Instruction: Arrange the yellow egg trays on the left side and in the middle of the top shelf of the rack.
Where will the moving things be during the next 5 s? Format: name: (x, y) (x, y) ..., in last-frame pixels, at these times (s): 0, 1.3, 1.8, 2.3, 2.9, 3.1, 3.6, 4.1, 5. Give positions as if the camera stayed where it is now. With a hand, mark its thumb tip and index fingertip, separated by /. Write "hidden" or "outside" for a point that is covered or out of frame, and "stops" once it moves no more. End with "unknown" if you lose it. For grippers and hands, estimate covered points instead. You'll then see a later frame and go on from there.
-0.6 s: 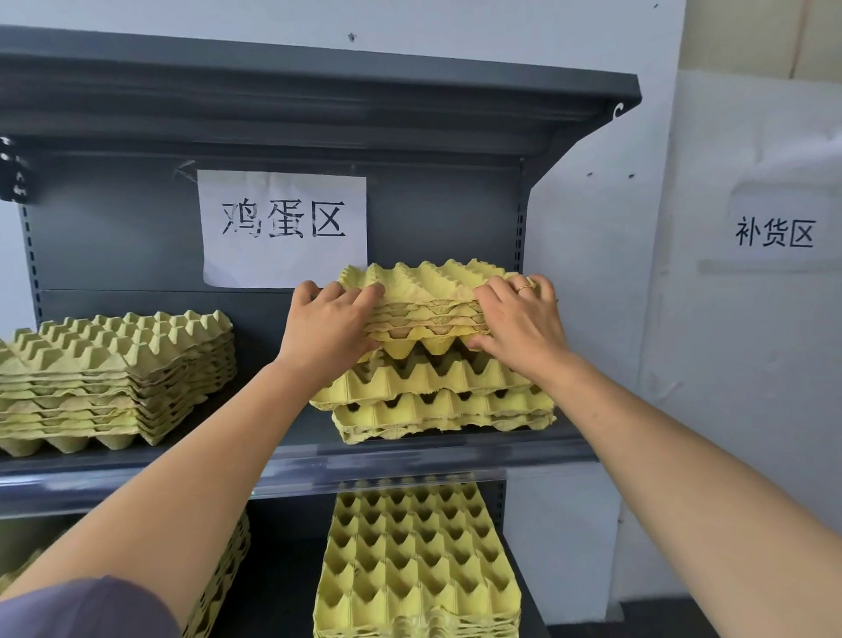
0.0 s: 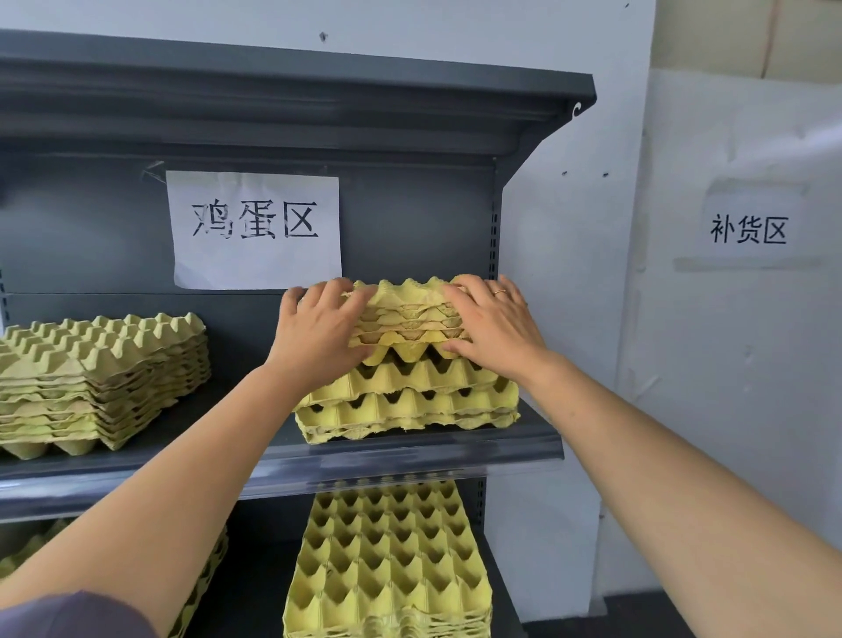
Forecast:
stack of yellow egg trays: (401, 313) (369, 307) (416, 279) (421, 302) (391, 328) (387, 332) (377, 342) (388, 329) (407, 357)
left hand: (377, 340)/(374, 278) (404, 364)/(423, 306) (345, 338)/(367, 269) (368, 344)/(363, 281) (314, 373)/(331, 320) (322, 370)/(330, 327) (297, 330)/(266, 309) (295, 336)/(299, 334) (320, 357)/(292, 331)
right hand: (439, 341)/(444, 281) (465, 327)/(450, 277) (463, 317)/(466, 273) (421, 341)/(415, 290) (371, 364)/(365, 318) (369, 371)/(363, 324) (443, 322)/(487, 282) (458, 318)/(489, 320) (472, 342)/(525, 317)

